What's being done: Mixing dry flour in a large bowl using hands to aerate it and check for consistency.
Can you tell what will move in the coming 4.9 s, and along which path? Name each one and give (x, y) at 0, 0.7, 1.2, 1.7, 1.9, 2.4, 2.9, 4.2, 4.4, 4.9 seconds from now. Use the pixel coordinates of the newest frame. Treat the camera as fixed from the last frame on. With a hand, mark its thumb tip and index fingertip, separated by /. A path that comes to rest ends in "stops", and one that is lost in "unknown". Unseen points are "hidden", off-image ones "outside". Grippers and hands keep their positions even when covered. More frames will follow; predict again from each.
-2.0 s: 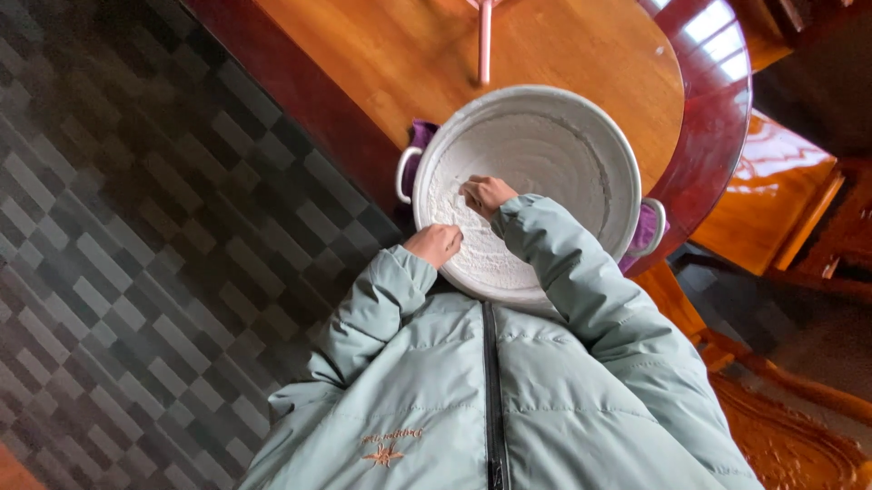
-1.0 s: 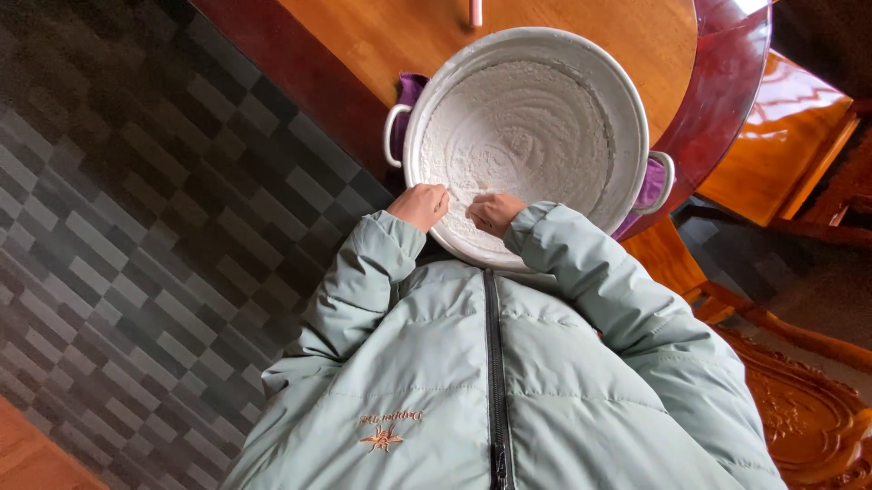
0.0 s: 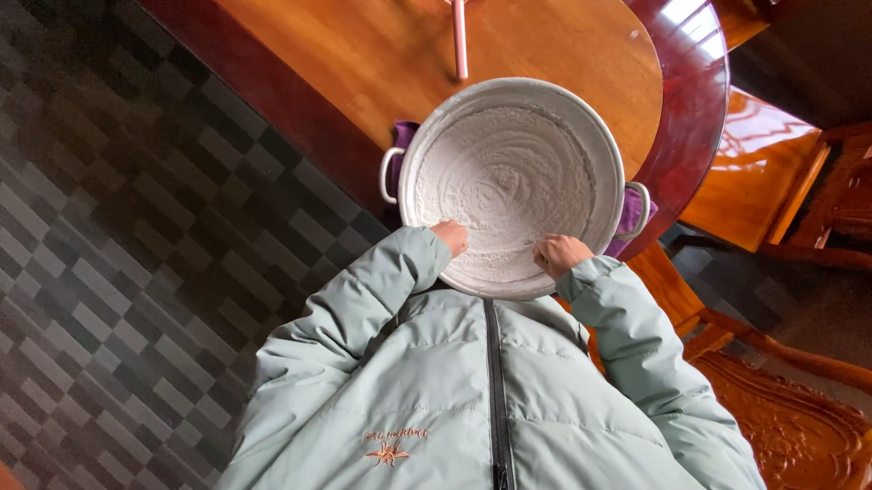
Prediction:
metal spoon: (535, 246) (563, 230) (566, 237) (567, 240) (568, 239) (567, 239) (564, 240) (560, 184) (557, 169) (508, 143)
metal spoon: hidden hidden hidden (526, 193) (517, 176) hidden hidden hidden hidden (465, 226)
left hand: (463, 242)/(454, 250) (492, 246)/(481, 251) (509, 233)/(495, 234) (526, 208)/(518, 208) (517, 189)/(510, 191) (480, 210)/(473, 220) (498, 236)/(486, 239) (483, 216)/(478, 221) (473, 228)/(467, 233) (471, 224)/(468, 226)
right hand: (535, 251)/(552, 259) (559, 242)/(569, 248) (560, 244)/(570, 249) (559, 243)/(569, 248) (560, 243)/(569, 248) (558, 238)/(569, 245) (558, 238)/(566, 245) (554, 188)/(562, 195) (548, 170)/(558, 179) (504, 159)/(510, 159)

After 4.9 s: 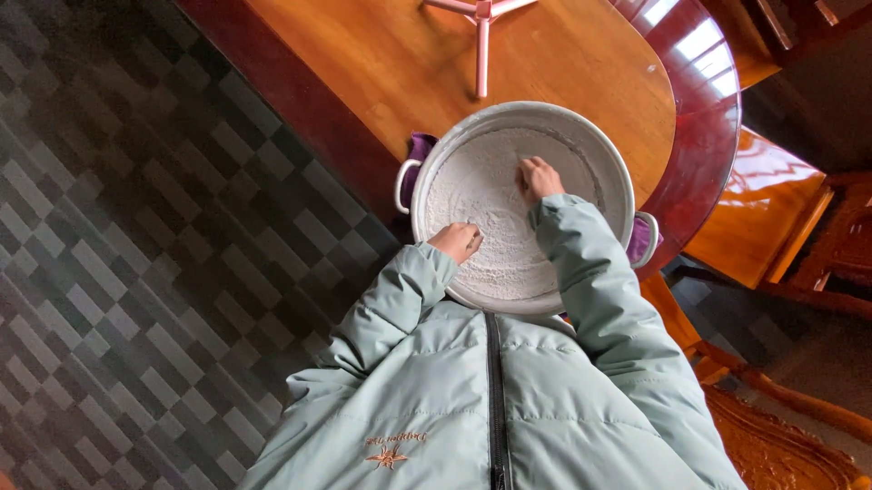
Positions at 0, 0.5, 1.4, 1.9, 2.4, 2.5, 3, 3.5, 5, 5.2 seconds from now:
metal spoon: (520, 162) (487, 181) (471, 227) (478, 258) (515, 264) (522, 263) (543, 258) (551, 251) (542, 166) (514, 162)
metal spoon: (473, 240) (462, 235) (455, 230) (460, 219) (478, 209) (483, 208) (504, 211) (517, 228) (455, 232) (454, 233)
left hand: (479, 238)/(475, 240) (469, 236)/(466, 231) (449, 232)/(448, 238) (454, 219)/(453, 225) (474, 207)/(473, 215) (477, 206)/(476, 215) (506, 207)/(499, 216) (524, 228)/(517, 237) (450, 228)/(447, 239) (450, 226)/(449, 238)
right hand: (515, 177)/(521, 178) (486, 190)/(484, 184) (471, 231)/(466, 228) (483, 261)/(483, 263) (521, 268)/(528, 274) (529, 266)/(537, 274) (545, 260)/(559, 271) (551, 254)/(561, 264) (538, 179)/(544, 182) (507, 180)/(515, 177)

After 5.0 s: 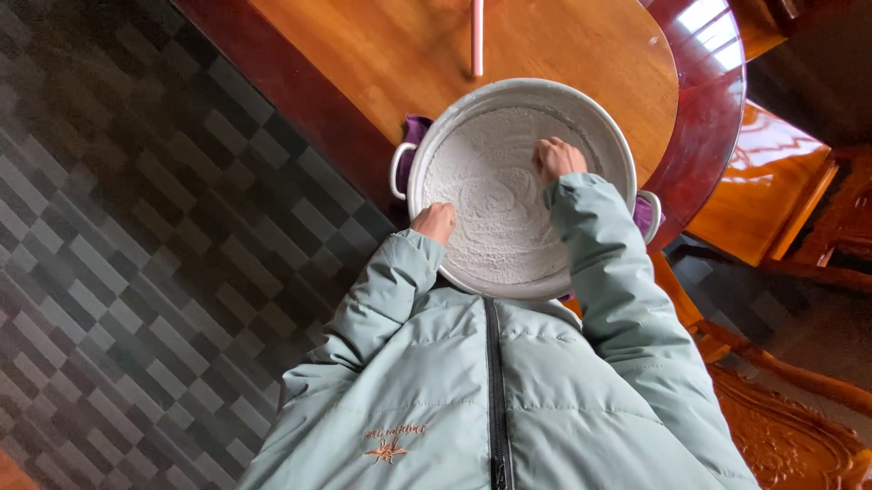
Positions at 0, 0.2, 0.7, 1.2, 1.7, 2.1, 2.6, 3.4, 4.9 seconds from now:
metal spoon: (540, 147) (511, 144) (466, 183) (457, 220) (473, 247) (506, 249) (528, 244) (532, 242) (553, 223)
metal spoon: (452, 218) (451, 218) (449, 211) (450, 209) (456, 194) (473, 186) (517, 200) (504, 226) (476, 225)
left hand: (447, 213)/(444, 224) (446, 211)/(446, 224) (450, 208)/(445, 219) (448, 208)/(443, 215) (452, 193)/(449, 202) (470, 183)/(468, 192) (519, 198)/(514, 204) (505, 225)/(499, 232) (475, 225)/(476, 229)
right hand: (535, 161)/(542, 164) (504, 162)/(512, 159) (463, 192)/(464, 189) (457, 226)/(456, 224) (475, 251)/(480, 253) (510, 255)/(516, 256) (532, 245)/(544, 256) (535, 241)/(551, 252) (553, 226)/(561, 234)

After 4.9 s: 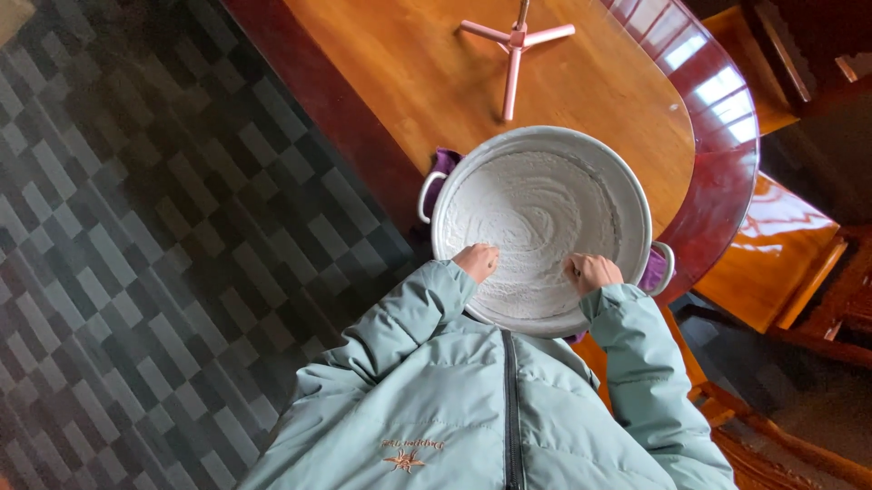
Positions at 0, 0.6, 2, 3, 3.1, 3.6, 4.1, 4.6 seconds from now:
metal spoon: (570, 263) (583, 238) (502, 198) (483, 271) (487, 276) (540, 289) (570, 284) (585, 282)
metal spoon: (493, 257) (492, 258) (477, 245) (470, 232) (468, 229) (476, 217) (499, 191) (545, 196)
left hand: (493, 257)/(493, 261) (492, 257)/(493, 256) (477, 244)/(474, 244) (473, 229)/(466, 232) (470, 225)/(464, 231) (475, 212)/(469, 221) (498, 189)/(494, 198) (548, 202)/(542, 207)
right hand: (569, 266)/(576, 275) (582, 241)/(587, 250) (502, 205)/(502, 205) (482, 273)/(490, 275) (487, 276)/(493, 279) (540, 295)/(550, 298) (578, 285)/(598, 301) (595, 280)/(602, 287)

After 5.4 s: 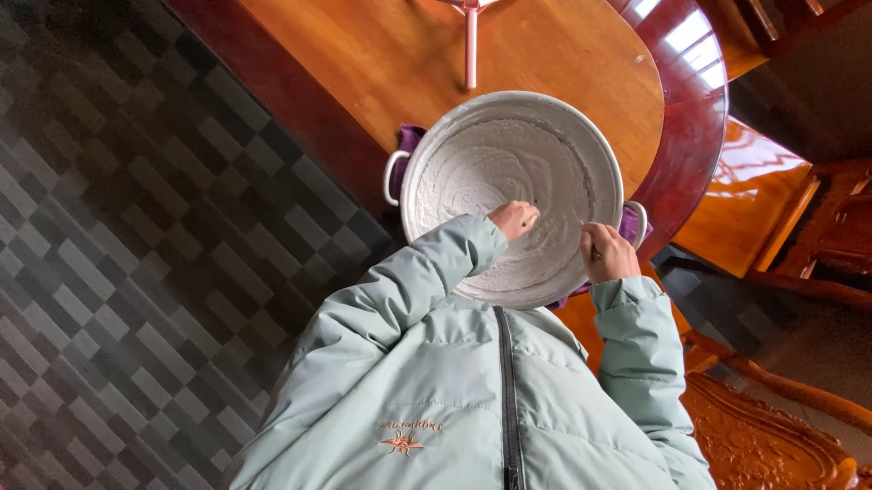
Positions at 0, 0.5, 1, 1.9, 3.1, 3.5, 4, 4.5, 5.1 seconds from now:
metal spoon: (589, 237) (579, 221) (562, 199) (556, 184) (552, 232) (524, 259) (518, 266) (508, 261) (486, 249)
metal spoon: (531, 212) (517, 242) (489, 247) (472, 230) (459, 174) (474, 168) (521, 187) (507, 212) (455, 229)
left hand: (535, 214)/(536, 216) (522, 241)/(518, 247) (494, 247)/(487, 253) (470, 236)/(462, 236) (456, 175)/(449, 180) (474, 163)/(468, 171) (525, 182)/(524, 183) (512, 211)/(513, 214) (462, 226)/(461, 234)
right hand: (583, 234)/(583, 229) (574, 232)/(577, 215) (562, 210)/(560, 199) (553, 194)/(560, 191) (544, 246)/(553, 247) (519, 264)/(530, 269) (516, 270)/(526, 274) (510, 259)/(508, 263) (487, 246)/(487, 253)

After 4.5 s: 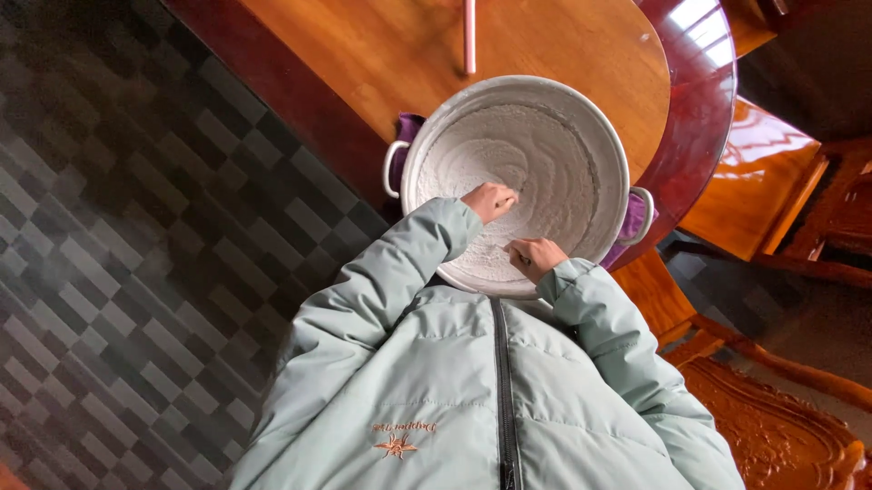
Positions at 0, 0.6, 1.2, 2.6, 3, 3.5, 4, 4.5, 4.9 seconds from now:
metal spoon: (511, 250) (487, 239) (476, 229) (481, 175) (501, 166) (539, 177) (555, 206) (551, 233) (529, 255)
metal spoon: (508, 200) (456, 219) (446, 223) (441, 215) (442, 215) (446, 217) (446, 217) (443, 218) (442, 205)
left hand: (513, 199)/(515, 202) (463, 215)/(462, 224) (453, 218)/(453, 225) (448, 211)/(449, 208) (448, 214)/(450, 209) (451, 214)/(453, 210) (451, 216)/(453, 209) (450, 215)/(451, 211) (445, 202)/(441, 206)
right hand: (512, 248)/(511, 252) (489, 236)/(489, 243) (479, 225)/(475, 231) (482, 180)/(482, 181) (500, 177)/(503, 175) (538, 186)/(544, 188) (554, 215)/(560, 218) (549, 239)/(556, 241) (527, 260)/(536, 262)

